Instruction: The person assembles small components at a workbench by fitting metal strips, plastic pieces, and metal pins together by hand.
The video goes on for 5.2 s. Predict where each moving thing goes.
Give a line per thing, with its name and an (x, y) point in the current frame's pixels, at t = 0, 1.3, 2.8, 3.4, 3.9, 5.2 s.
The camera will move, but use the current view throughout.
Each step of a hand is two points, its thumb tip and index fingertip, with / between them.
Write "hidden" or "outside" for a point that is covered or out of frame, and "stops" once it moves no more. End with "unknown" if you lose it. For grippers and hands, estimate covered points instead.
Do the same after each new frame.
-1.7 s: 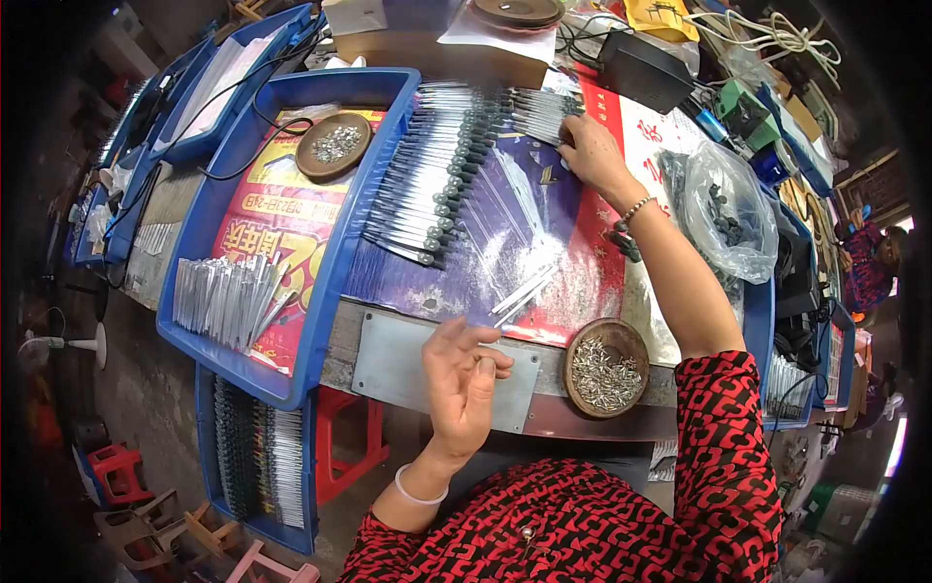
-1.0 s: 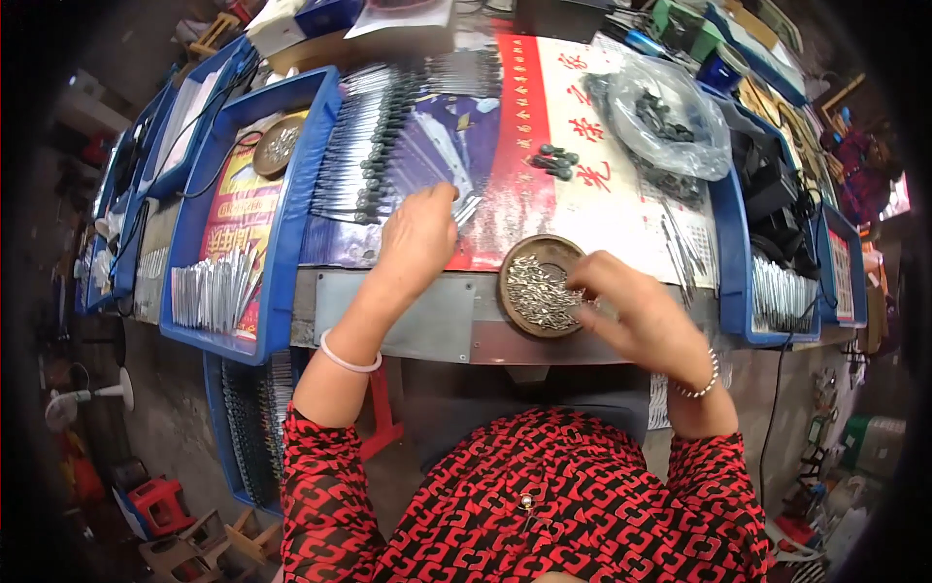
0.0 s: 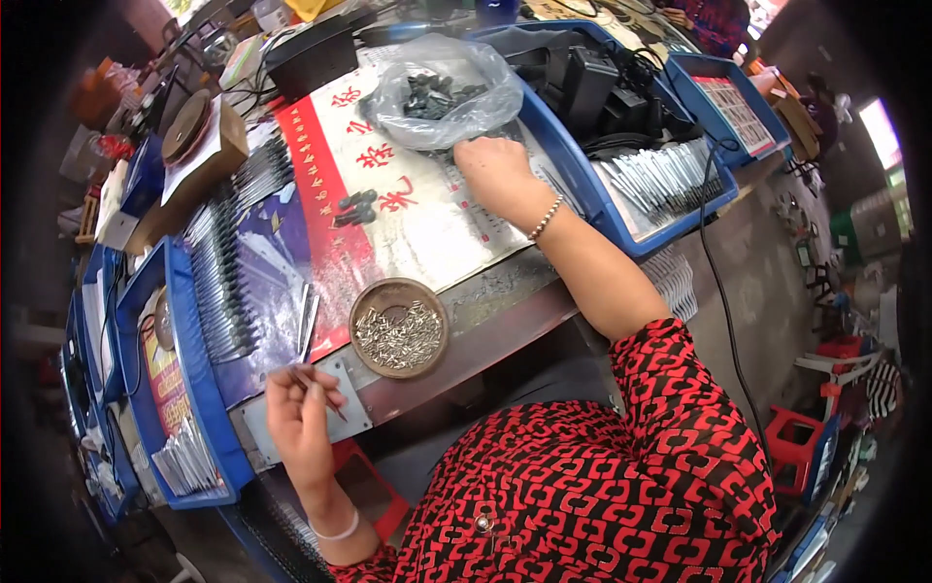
silver metal strip: (320, 395) (379, 402) (424, 402) (421, 416) (424, 419) (389, 406)
silver metal strip with pointed tip: hidden (429, 411) (427, 390) (419, 398) (425, 393) (405, 400)
left hand: (314, 383)/(308, 371) (388, 402)/(394, 366) (432, 403)/(427, 401) (421, 408)/(423, 402) (427, 398)/(427, 401) (377, 377)/(412, 382)
right hand: (476, 169)/(475, 172) (426, 393)/(426, 385) (420, 397)/(427, 383) (414, 395)/(420, 385) (416, 385)/(428, 381) (386, 197)/(385, 185)

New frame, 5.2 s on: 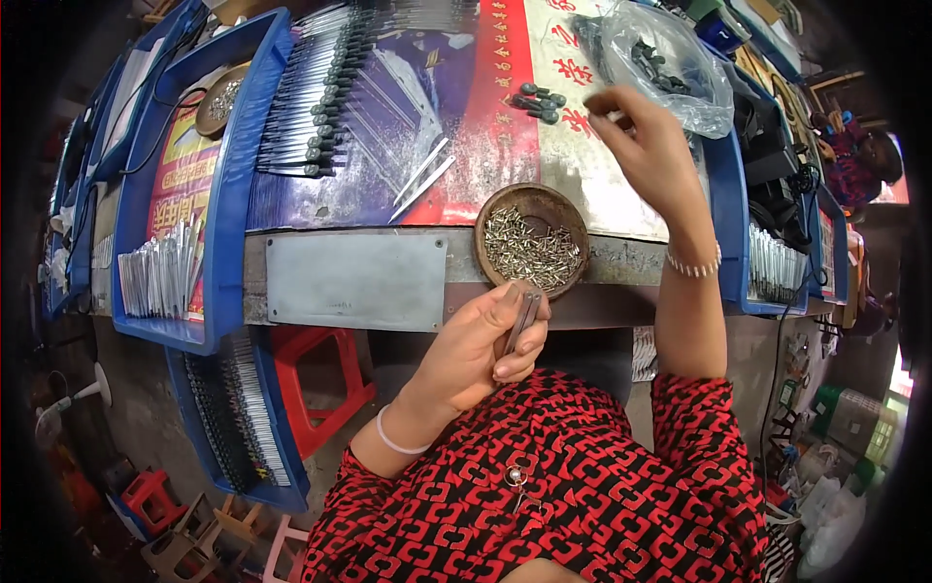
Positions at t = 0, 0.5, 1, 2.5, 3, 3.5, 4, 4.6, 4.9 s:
silver metal strip: (514, 326) (504, 339) (543, 330) (535, 324) (512, 328) (498, 333) (515, 325) (538, 321) (537, 324)
silver metal strip with pointed tip: (526, 326) (514, 340) (551, 330) (541, 324) (519, 328) (505, 334) (522, 327) (544, 321) (542, 324)
black plastic cap: hidden (571, 108) (563, 289) (546, 289) (519, 291) (508, 303) (523, 296) (546, 292) (547, 296)
small metal pin: hidden hidden hidden hidden hidden hidden (546, 231) (552, 305) (550, 308)
left hand: (510, 287)/(544, 312) (498, 300)/(530, 325) (537, 295)/(568, 321) (517, 278)/(547, 302) (495, 287)/(533, 305) (489, 299)/(521, 315) (503, 288)/(533, 306) (522, 284)/(545, 301) (529, 297)/(542, 303)
right hand: (597, 119)/(597, 107) (582, 111)/(574, 86) (575, 256)/(559, 273) (547, 255)/(532, 272) (546, 219)/(547, 207) (530, 234)/(534, 217) (560, 232)/(558, 215) (563, 316)/(577, 297) (561, 319)/(575, 303)

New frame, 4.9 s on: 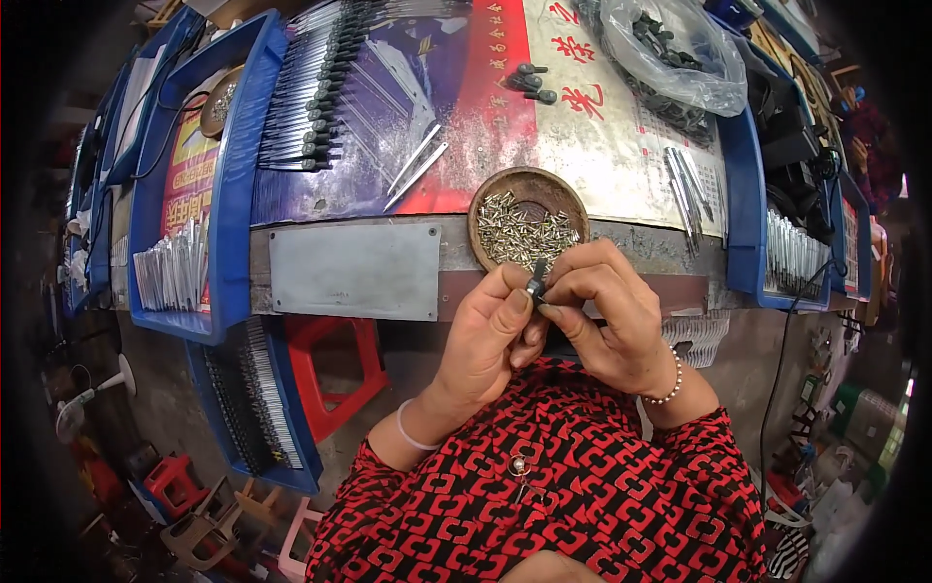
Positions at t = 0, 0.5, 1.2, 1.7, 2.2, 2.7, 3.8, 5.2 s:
silver metal strip: (526, 313) (535, 312) hidden hidden (532, 350) (522, 342) (506, 351) (515, 339)
silver metal strip with pointed tip: (532, 313) (541, 312) hidden hidden (538, 350) (528, 342) (512, 351) (522, 339)
black plastic cap: (536, 284) (547, 283) (564, 323) (573, 310) (548, 314) (536, 307) (522, 311) (537, 301)
small metal pin: (537, 297) (545, 295) (555, 334) (552, 329) (549, 324) (537, 314) (521, 319) hidden
left hand: (515, 285)/(532, 292) (522, 294)/(542, 291) (540, 328)/(574, 322) (545, 321)/(575, 318) (524, 308)/(554, 326) (510, 294)/(541, 326) (499, 302)/(537, 322) (513, 299)/(543, 296)
right hand: (551, 308)/(563, 293) (557, 306)/(563, 292) (554, 352)/(549, 341) (557, 321)/(554, 311) (557, 288)/(535, 295) (538, 275)/(524, 292) (551, 220)/(549, 208) (540, 313)/(526, 294)

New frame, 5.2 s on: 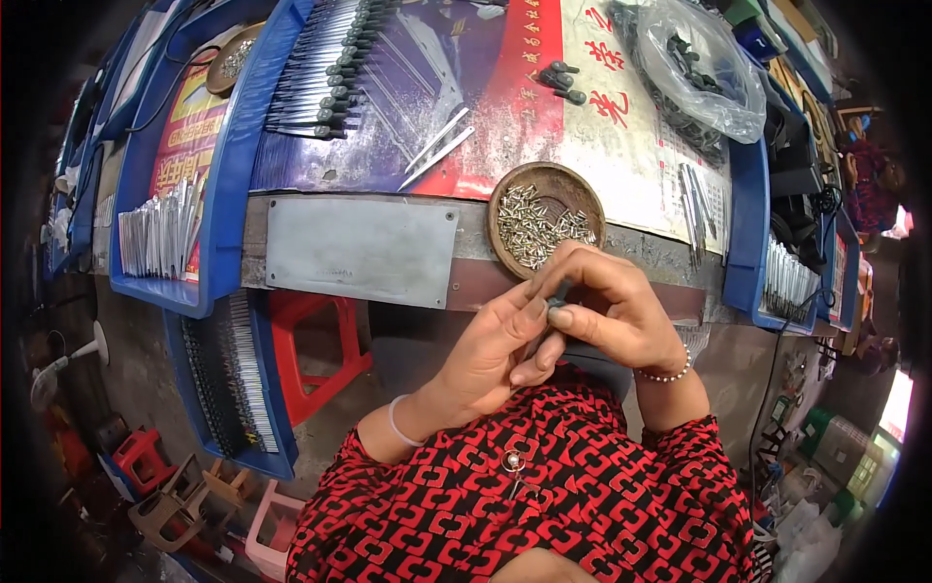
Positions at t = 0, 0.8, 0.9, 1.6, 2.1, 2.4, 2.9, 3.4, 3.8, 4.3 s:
silver metal strip: (540, 335) (456, 28) (460, 9) outside outside hidden hidden hidden hidden hidden
silver metal strip with pointed tip: (546, 335) (456, 33) (459, 13) (449, 3) (449, 3) hidden hidden hidden hidden hidden
black plastic cap: (558, 299) (510, 36) (505, 17) (491, 6) (491, 6) hidden hidden hidden hidden hidden
small pile of black plastic caps: (561, 82) (561, 82) (561, 82) (561, 82) (587, 134) stops
silver metal strip: (435, 140) (435, 140) (435, 140) (435, 140) (449, 126) (449, 156) (452, 221) (499, 300) (527, 309) (530, 312)
left hand: (533, 294)/(561, 294) (335, 209)/(353, 163) (341, 233)/(331, 186) (396, 242)/(381, 208) (432, 142)/(438, 121) (420, 128)/(424, 115) (459, 234)/(463, 212) (496, 298)/(508, 280) (523, 313)/(531, 295) (526, 318)/(537, 300)
right hand: (559, 310)/(546, 290) (521, 43)/(523, 28) (504, 24)/(506, 13) (526, 50)/(524, 34) (579, 149)/(575, 127) (644, 236)/(652, 208) (686, 212)/(685, 212) (676, 214)/(683, 212) (672, 220)/(679, 214) (666, 221)/(668, 204)

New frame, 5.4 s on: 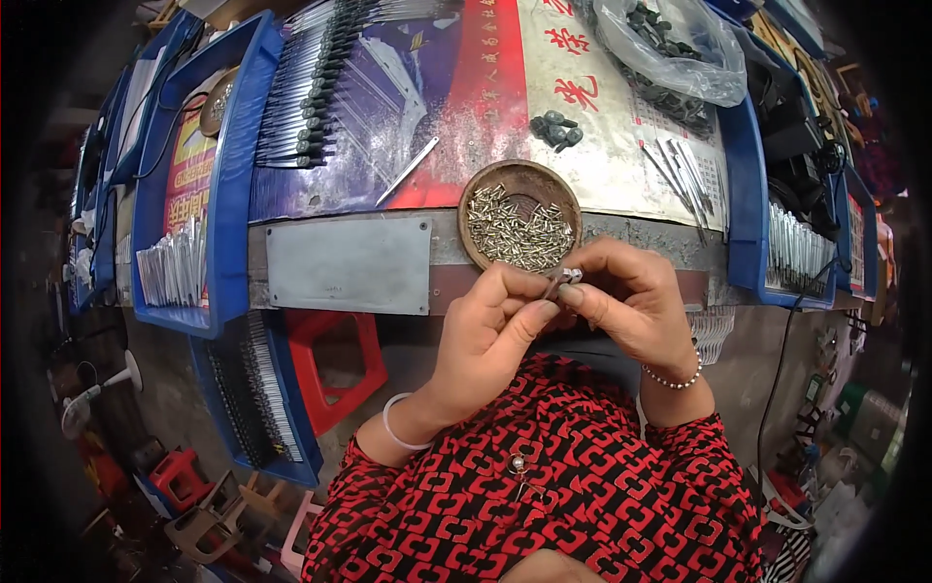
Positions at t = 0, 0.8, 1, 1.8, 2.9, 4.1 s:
silver metal strip: (549, 291) (546, 296) (546, 296) (508, 314) (497, 314) (517, 306)
silver metal strip with pointed tip: (569, 283) (561, 288) (558, 287) (521, 309) (509, 313) (528, 305)
left hand: (545, 305)/(548, 290) (549, 314)/(553, 306) (543, 311)/(549, 303) (493, 265)/(540, 286) (484, 278)/(525, 299) (516, 276)/(546, 293)
right hand: (570, 292)/(567, 280) (554, 293)/(562, 293) (552, 292)/(563, 288) (524, 281)/(535, 288) (566, 141)/(568, 121) (552, 217)/(535, 232)

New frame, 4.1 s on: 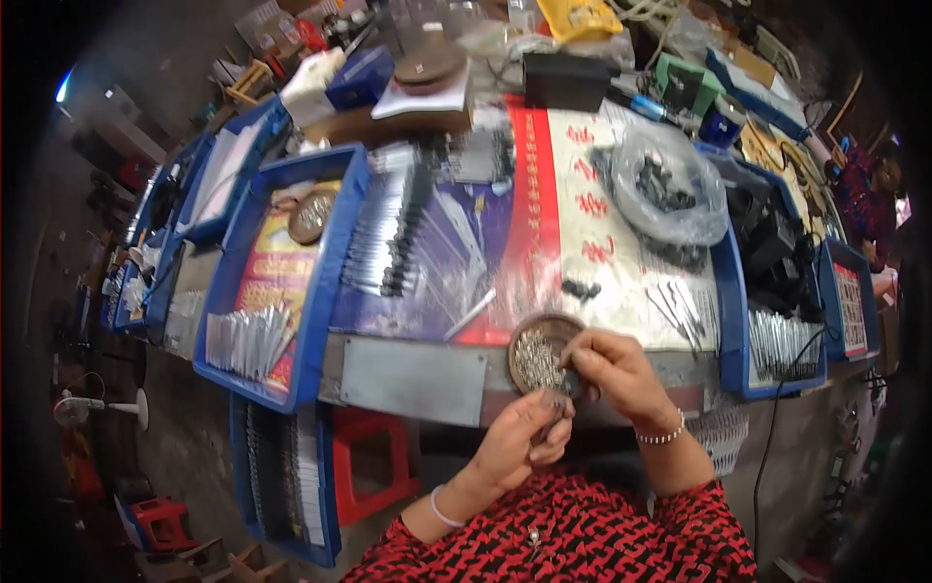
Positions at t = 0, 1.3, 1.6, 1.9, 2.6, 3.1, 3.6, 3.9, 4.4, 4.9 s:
silver metal strip: (549, 418) (555, 434) (556, 426) (544, 425) (541, 420) (521, 419) (529, 427) (529, 422) (541, 413) (537, 411)
silver metal strip with pointed tip: (556, 418) (560, 436) (560, 428) (548, 426) (547, 420) (527, 419) (535, 428) (534, 423) (546, 413) (542, 411)
black plastic cap: (569, 379) (566, 408) (565, 401) (553, 399) (549, 394) (526, 392) (539, 403) (538, 396) (546, 389) (544, 384)
small metal pin: hidden hidden hidden hidden hidden hidden hidden hidden (567, 368) (547, 393)
left hand: (549, 397)/(570, 409) (547, 401)/(562, 420) (547, 395)/(556, 416) (532, 395)/(562, 409) (530, 390)/(551, 408) (508, 389)/(532, 402) (520, 396)/(547, 409) (521, 390)/(546, 403) (528, 385)/(554, 397) (531, 394)/(549, 390)
right hand: (576, 354)/(564, 364) (571, 385)/(561, 397) (570, 374)/(561, 387) (558, 373)/(545, 383) (552, 369)/(539, 379) (563, 338)/(558, 328) (558, 344)/(559, 332) (570, 345)/(569, 333) (579, 366)/(570, 360) (558, 400)/(560, 385)

